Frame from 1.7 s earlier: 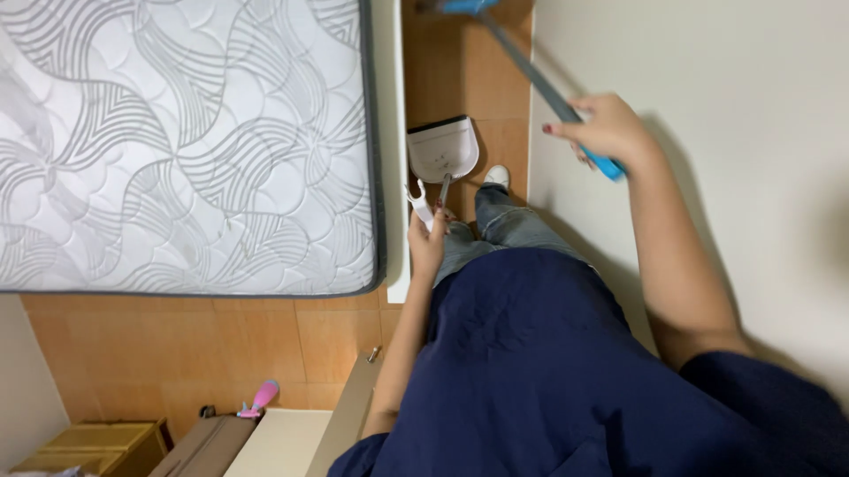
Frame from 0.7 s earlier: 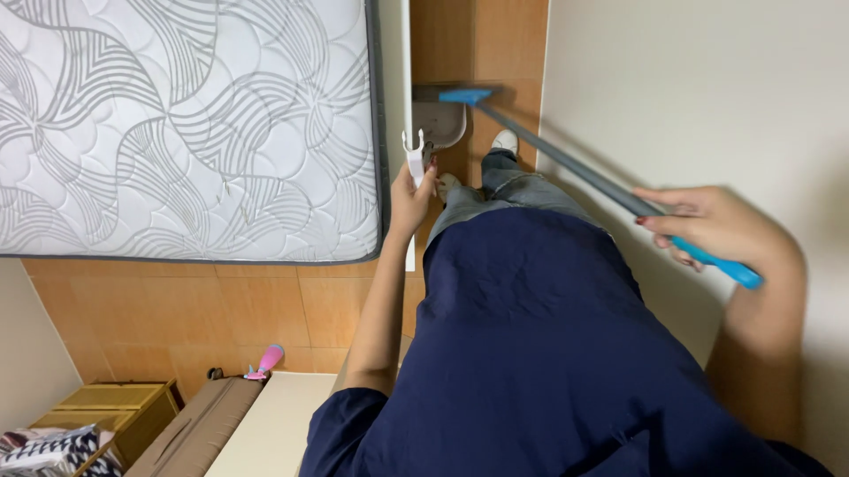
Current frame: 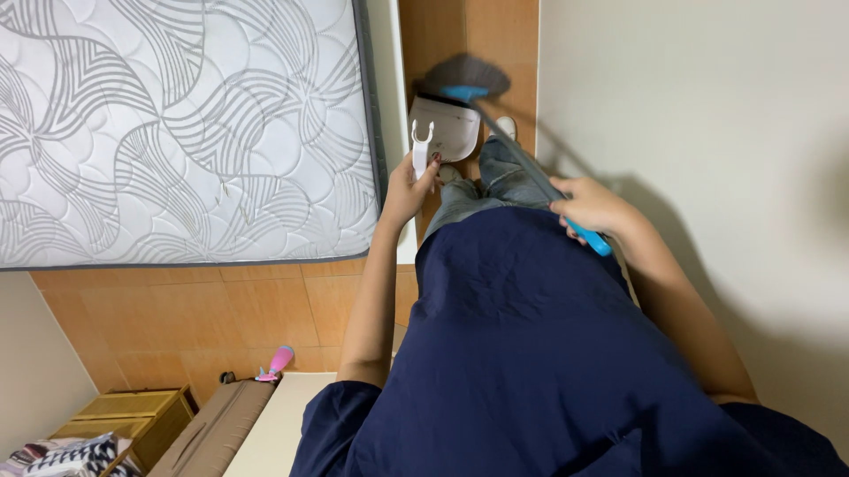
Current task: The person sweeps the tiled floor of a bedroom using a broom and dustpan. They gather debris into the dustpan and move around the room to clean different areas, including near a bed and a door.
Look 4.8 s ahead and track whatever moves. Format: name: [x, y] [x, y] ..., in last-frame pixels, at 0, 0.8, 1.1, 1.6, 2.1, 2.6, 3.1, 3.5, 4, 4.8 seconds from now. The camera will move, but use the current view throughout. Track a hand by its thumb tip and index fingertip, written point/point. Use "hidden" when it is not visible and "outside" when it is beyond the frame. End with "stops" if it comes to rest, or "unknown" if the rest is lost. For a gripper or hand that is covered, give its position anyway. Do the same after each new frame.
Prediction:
broom with grey and blue handle: [515, 150] [612, 17] outside outside outside outside outside outside outside outside
white long-handled dustpan: [446, 134] [445, 82] outside outside outside outside outside outside outside outside
left hand: [437, 165]/[438, 162] [427, 114]/[430, 113] [438, 34]/[438, 34] outside outside outside outside outside outside outside
right hand: [554, 207]/[551, 178] [643, 79]/[642, 68] outside outside outside outside outside outside outside outside

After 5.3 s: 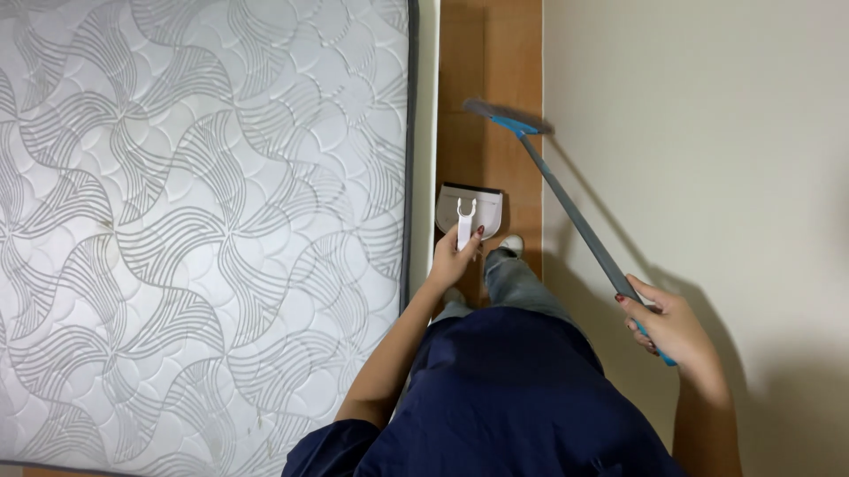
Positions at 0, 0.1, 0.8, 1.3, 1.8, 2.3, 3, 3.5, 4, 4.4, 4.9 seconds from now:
broom with grey and blue handle: [568, 205] [580, 182] [585, 15] [551, 42] [580, 28] outside outside [568, 16] outside outside outside
white long-handled dustpan: [470, 213] [479, 185] [514, 41] outside outside outside outside outside outside outside outside
left hand: [479, 234]/[478, 235] [488, 211]/[486, 214] [525, 94]/[524, 97] [521, 26]/[520, 35] [510, 25]/[508, 32] [508, 23]/[507, 31] [506, 14]/[507, 21] [508, 18]/[510, 20] [496, 7]/[496, 16] outside outside
right hand: [621, 302]/[621, 276] [629, 271]/[630, 245] [625, 81]/[629, 65] [569, 90]/[568, 90] [651, 55]/[640, 56] [585, 9]/outside [668, 17]/[656, 25] [609, 48]/[602, 53] outside outside outside

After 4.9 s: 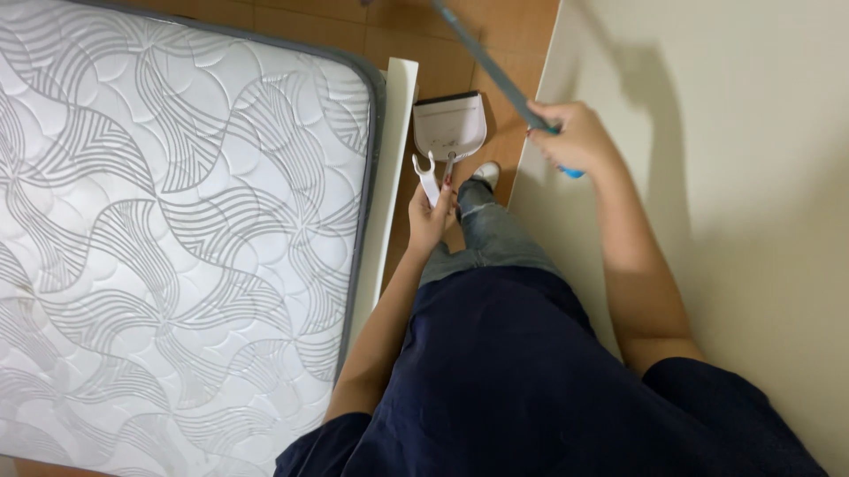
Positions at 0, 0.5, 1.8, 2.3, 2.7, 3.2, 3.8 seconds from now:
broom with grey and blue handle: [491, 69] [424, 37] outside outside outside outside outside
white long-handled dustpan: [450, 131] [441, 91] outside [421, 15] outside [275, 35] hidden
left hand: [448, 184]/[449, 188] [456, 149]/[458, 151] [452, 101]/[450, 109] [487, 135]/[489, 147] [467, 118]/[428, 168] outside outside
right hand: [531, 136]/[526, 104] [499, 98]/[484, 65] outside outside outside outside outside

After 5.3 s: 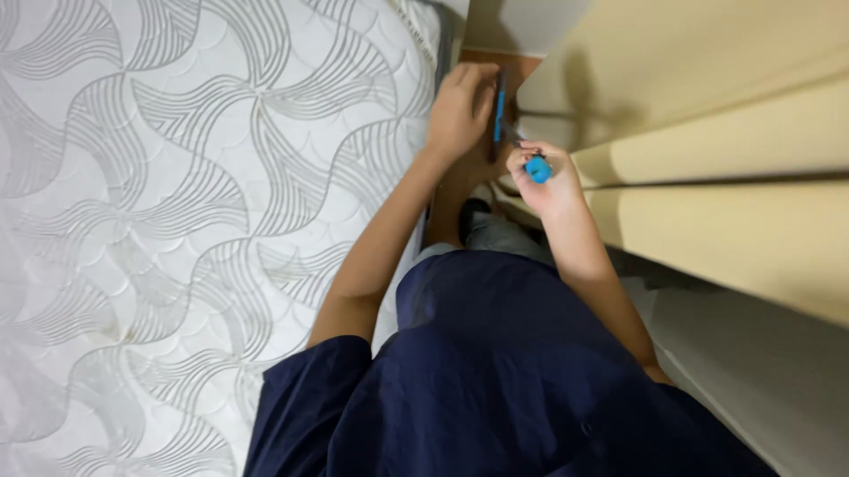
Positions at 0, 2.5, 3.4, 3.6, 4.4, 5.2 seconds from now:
broom with grey and blue handle: [517, 143] [548, 121] [528, 218] [521, 247] [498, 230] [544, 349]
right hand: [527, 144]/[535, 150] [551, 169]/[549, 163] [546, 291]/[547, 276] [544, 328]/[547, 309] [503, 295]/[505, 281] outside/[586, 442]

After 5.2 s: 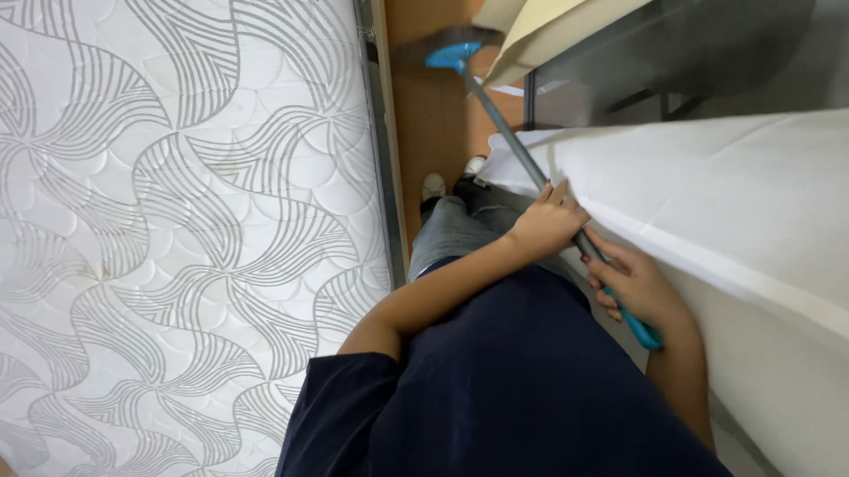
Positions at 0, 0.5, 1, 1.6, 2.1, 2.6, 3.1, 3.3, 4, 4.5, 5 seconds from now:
broom with grey and blue handle: [517, 147] [503, 197] [464, 211] [458, 163] [476, 288] [488, 282] [475, 333] [474, 339] [462, 300] [482, 384] [477, 399]
left hand: [568, 239]/[576, 212] [530, 271]/[539, 259] [509, 285]/[513, 273] [482, 212]/[484, 197] [523, 323]/[516, 313] [522, 325]/[518, 313] [520, 372]/[521, 366] [521, 378]/[522, 366] [490, 333]/[485, 321] [516, 417]/[511, 395] [509, 422]/[511, 401]
right hand: [585, 264]/[578, 230] [541, 287]/[541, 266] [517, 324]/[513, 292] [479, 241]/[482, 215] [533, 371]/[529, 340] [526, 374]/[525, 342] [529, 419]/[521, 391] [531, 435]/[524, 402] [486, 379]/[487, 351] [522, 456]/[518, 426] outside/[513, 450]

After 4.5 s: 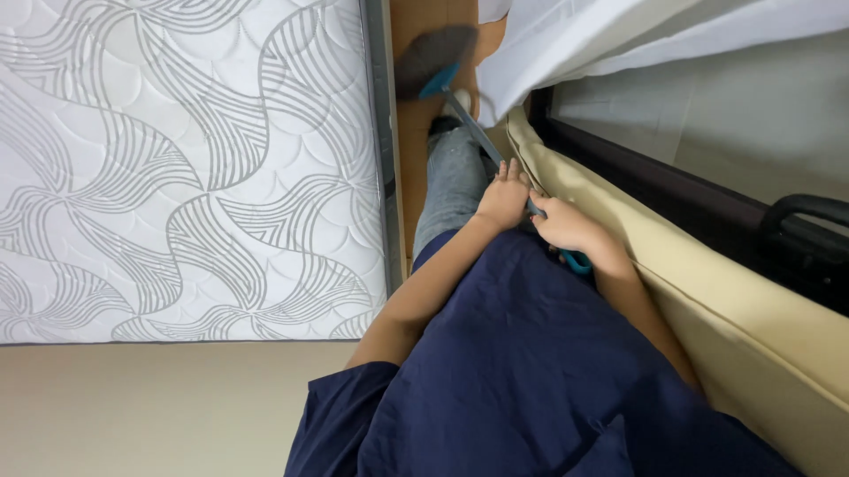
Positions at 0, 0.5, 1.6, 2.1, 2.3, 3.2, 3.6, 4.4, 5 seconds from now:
broom with grey and blue handle: [483, 140] [476, 120] [502, 204] [486, 262] [486, 293] [458, 289] [477, 356] [498, 327] [493, 324]
left hand: [524, 203]/[520, 172] [517, 182]/[524, 143] [527, 258]/[550, 236] [503, 306]/[515, 285] [509, 330]/[517, 319] [480, 321]/[488, 306] [518, 412]/[530, 401] [522, 367]/[527, 364] [511, 380]/[521, 372]
right hand: [533, 218]/[530, 188] [528, 220]/[525, 183] [537, 309]/[535, 276] [509, 330]/[508, 308] [516, 360]/[512, 336] [479, 370]/[482, 336] [514, 459]/[516, 426] [514, 409]/[518, 383] [520, 407]/[520, 388]

